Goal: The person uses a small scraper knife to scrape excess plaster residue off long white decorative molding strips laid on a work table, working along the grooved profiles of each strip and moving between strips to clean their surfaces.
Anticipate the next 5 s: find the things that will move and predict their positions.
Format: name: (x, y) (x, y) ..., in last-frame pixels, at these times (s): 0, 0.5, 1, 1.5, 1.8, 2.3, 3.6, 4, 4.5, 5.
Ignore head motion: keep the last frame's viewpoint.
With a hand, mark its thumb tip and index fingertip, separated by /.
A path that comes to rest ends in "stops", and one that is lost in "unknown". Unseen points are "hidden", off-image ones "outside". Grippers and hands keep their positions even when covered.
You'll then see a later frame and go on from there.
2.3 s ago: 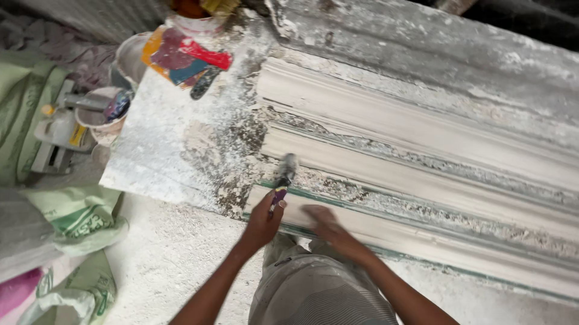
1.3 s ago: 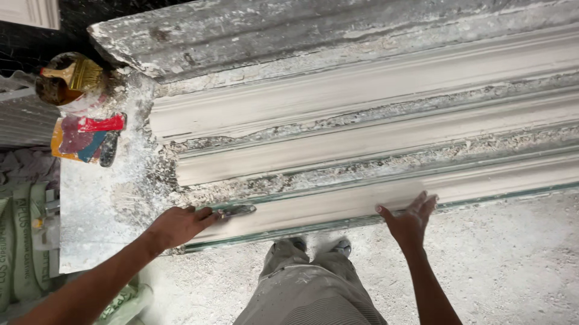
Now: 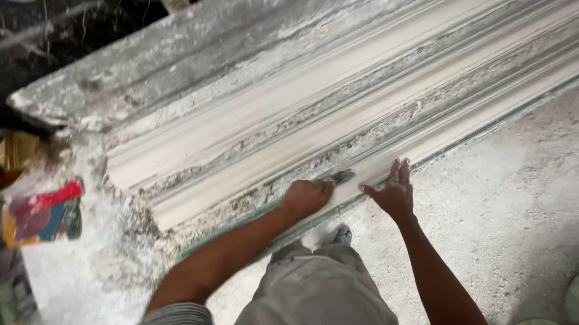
small scraper knife with purple handle: (329, 181) (303, 198) (237, 221) (376, 150) (301, 182) (384, 145) (443, 123) (349, 159) (420, 126) (422, 137)
left hand: (317, 193)/(322, 182) (297, 208)/(301, 198) (236, 231)/(243, 217) (375, 153)/(369, 152) (303, 185)/(303, 180) (384, 157)/(388, 142) (434, 133)/(431, 129) (347, 166)/(346, 162) (417, 132)/(409, 132) (408, 148)/(415, 135)
right hand: (357, 185)/(401, 155) (359, 189)/(402, 159) (361, 191)/(403, 162) (363, 189)/(400, 164) (405, 179)/(427, 158) (423, 154)/(456, 131) (432, 148)/(465, 121) (433, 150)/(466, 125) (431, 151)/(464, 126) (430, 155)/(462, 132)

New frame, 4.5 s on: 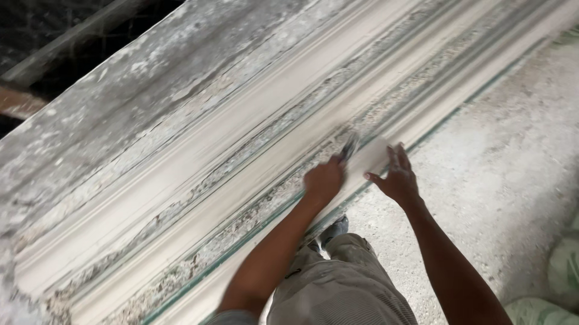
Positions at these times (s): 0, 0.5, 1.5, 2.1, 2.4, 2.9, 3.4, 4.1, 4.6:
small scraper knife with purple handle: (343, 157) (347, 168) (330, 180) (397, 112) (325, 166) (407, 101) (411, 101) (406, 114) (432, 83)
left hand: (340, 166)/(335, 163) (334, 183)/(340, 168) (316, 196)/(326, 177) (394, 121)/(392, 117) (329, 172)/(323, 168) (405, 107)/(398, 104) (408, 108)/(398, 109) (396, 135)/(404, 115) (431, 93)/(427, 85)
right hand: (364, 176)/(392, 145) (361, 183)/(389, 153) (360, 184)/(394, 155) (388, 166)/(400, 144) (424, 122)/(454, 92) (430, 119)/(459, 89) (430, 120)/(462, 90) (424, 123)/(453, 96) (497, 67)/(507, 50)

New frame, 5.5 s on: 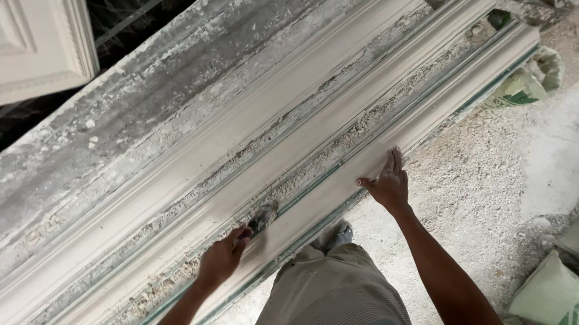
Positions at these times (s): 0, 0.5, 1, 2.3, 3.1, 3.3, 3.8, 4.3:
small scraper knife with purple handle: (252, 228) (355, 151) (371, 148) (375, 144) (400, 119) (389, 131) (439, 88) (490, 46)
left hand: (253, 234)/(252, 221) (349, 166)/(354, 154) (362, 163)/(368, 148) (363, 162)/(377, 141) (389, 134)/(401, 119) (385, 143)/(390, 130) (435, 101)/(444, 85) (491, 63)/(486, 52)
right hand: (357, 183)/(394, 151) (356, 182)/(394, 152) (349, 189)/(372, 169) (430, 125)/(463, 97) (484, 83)/(515, 55) (484, 77)/(512, 49) (479, 80)/(507, 58) (480, 85)/(505, 61)

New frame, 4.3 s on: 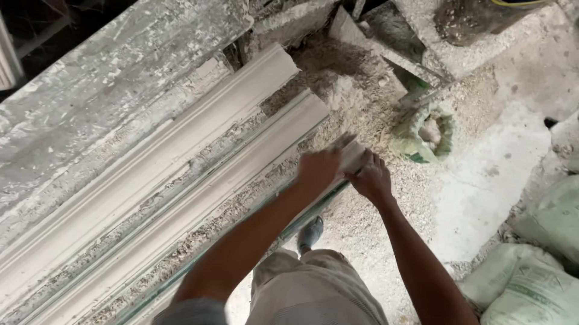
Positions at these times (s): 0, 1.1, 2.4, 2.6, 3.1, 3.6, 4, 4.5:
small scraper knife with purple handle: (335, 148) (302, 168) outside outside outside outside outside outside
left hand: (335, 167)/(332, 154) (309, 174)/(303, 163) outside outside outside outside outside outside
right hand: (341, 175)/(367, 150) (340, 173)/(363, 150) (189, 319)/(192, 313) outside outside outside outside outside

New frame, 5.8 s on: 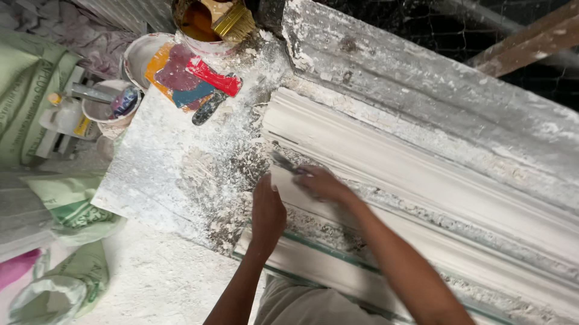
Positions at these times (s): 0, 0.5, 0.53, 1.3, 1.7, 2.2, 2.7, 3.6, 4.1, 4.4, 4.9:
small scraper knife with purple handle: (294, 169) (332, 196) (331, 192) (382, 207) (328, 197) (331, 198) (337, 199) (384, 219) (381, 220) (403, 227) (387, 223)
left hand: (274, 193)/(270, 178) (332, 210)/(335, 209) (329, 207)/(331, 206) (372, 211)/(375, 206) (311, 194)/(332, 197) (311, 191)/(334, 196) (328, 198)/(345, 200) (364, 218)/(371, 213) (363, 216)/(378, 214) (381, 224)/(394, 220) (371, 222)/(387, 221)
right hand: (301, 181)/(300, 180) (350, 231)/(341, 216) (351, 235)/(344, 218) (445, 280)/(463, 272) (433, 279)/(460, 273) (434, 279)/(459, 274) (434, 277)/(460, 273) stops

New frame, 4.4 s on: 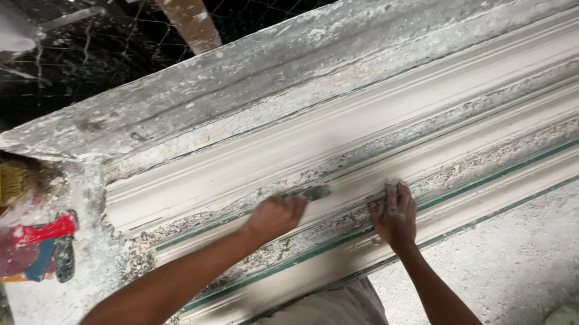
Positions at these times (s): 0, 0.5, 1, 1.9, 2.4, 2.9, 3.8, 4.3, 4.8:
small scraper knife with purple handle: (303, 196) (291, 202) (303, 195) (416, 143) (346, 159) (347, 163) (402, 146) (451, 126) (480, 116)
left hand: (284, 209)/(292, 197) (279, 214)/(289, 201) (295, 203)/(305, 192) (403, 154)/(404, 150) (348, 169)/(336, 164) (345, 174)/(348, 157) (386, 158)/(403, 142) (432, 140)/(447, 127) (467, 127)/(474, 116)
right hand: (373, 203)/(390, 182) (372, 203)/(390, 181) (368, 203)/(387, 182) (443, 178)/(454, 157) (457, 170)/(464, 153) (457, 169)/(465, 151) (527, 141)/(534, 123) (538, 139)/(538, 122) (531, 138)/(535, 121)

